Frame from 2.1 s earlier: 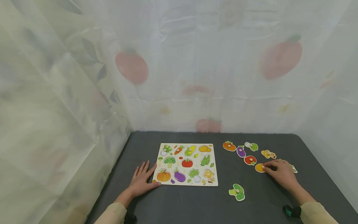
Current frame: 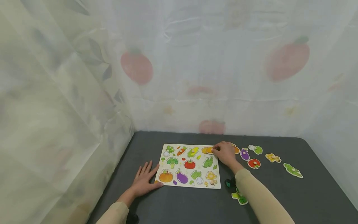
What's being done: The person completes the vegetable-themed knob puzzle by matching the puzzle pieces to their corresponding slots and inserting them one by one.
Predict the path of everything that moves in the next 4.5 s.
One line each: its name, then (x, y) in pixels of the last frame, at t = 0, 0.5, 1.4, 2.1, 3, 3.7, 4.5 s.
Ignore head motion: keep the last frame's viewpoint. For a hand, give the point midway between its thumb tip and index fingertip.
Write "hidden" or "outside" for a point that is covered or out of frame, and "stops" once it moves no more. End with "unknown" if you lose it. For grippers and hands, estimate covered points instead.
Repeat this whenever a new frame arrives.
right hand: (209, 150) (206, 150) (205, 150) (205, 151) (210, 150) (221, 169) (236, 196)

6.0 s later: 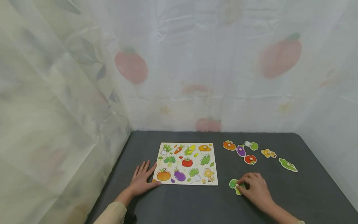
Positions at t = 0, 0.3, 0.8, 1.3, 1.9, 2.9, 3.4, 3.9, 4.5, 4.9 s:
green broccoli puzzle piece: (237, 186) (237, 186) (236, 186) (228, 172) (199, 159) (173, 161) (170, 160) stops
right hand: (233, 187) (233, 187) (233, 187) (225, 174) (196, 161) (170, 161) (168, 160) stops

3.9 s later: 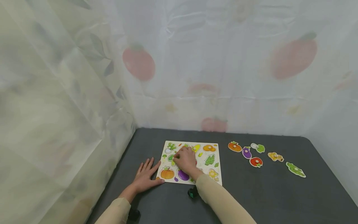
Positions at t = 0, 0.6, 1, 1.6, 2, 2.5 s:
right hand: (170, 160) (169, 159) (169, 159) (169, 160) (172, 157) (197, 149)

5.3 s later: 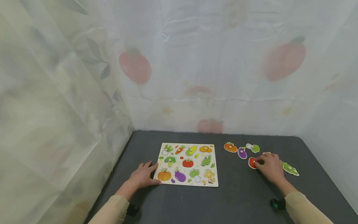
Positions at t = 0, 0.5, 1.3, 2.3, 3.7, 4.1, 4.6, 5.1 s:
red tomato puzzle piece: (254, 163) (254, 164) (252, 164) (231, 159) (188, 163) stops
right hand: (252, 164) (253, 165) (251, 166) (230, 159) (185, 164) stops

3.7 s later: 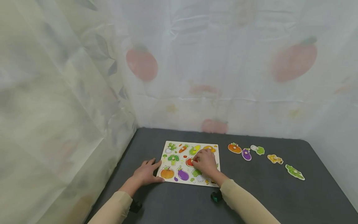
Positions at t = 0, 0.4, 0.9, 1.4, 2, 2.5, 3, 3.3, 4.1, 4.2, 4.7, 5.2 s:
green pea pod puzzle piece: (295, 172) (295, 172) (295, 172) (295, 172) (295, 172) (295, 172) (295, 172) (295, 172) (294, 171) (294, 172) (294, 171) (288, 170)
right hand: (188, 163) (187, 162) (187, 163) (187, 162) (188, 161) (223, 151) (259, 161) (282, 168) (296, 174) (296, 175) (295, 175) (289, 172)

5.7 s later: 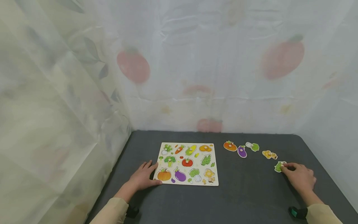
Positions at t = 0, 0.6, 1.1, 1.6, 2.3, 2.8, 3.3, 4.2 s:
green pea pod puzzle piece: (281, 166) (281, 166) (267, 161) (237, 157) (212, 160) (206, 160) stops
right hand: (283, 167) (283, 167) (268, 162) (236, 157) (210, 160) (205, 160) stops

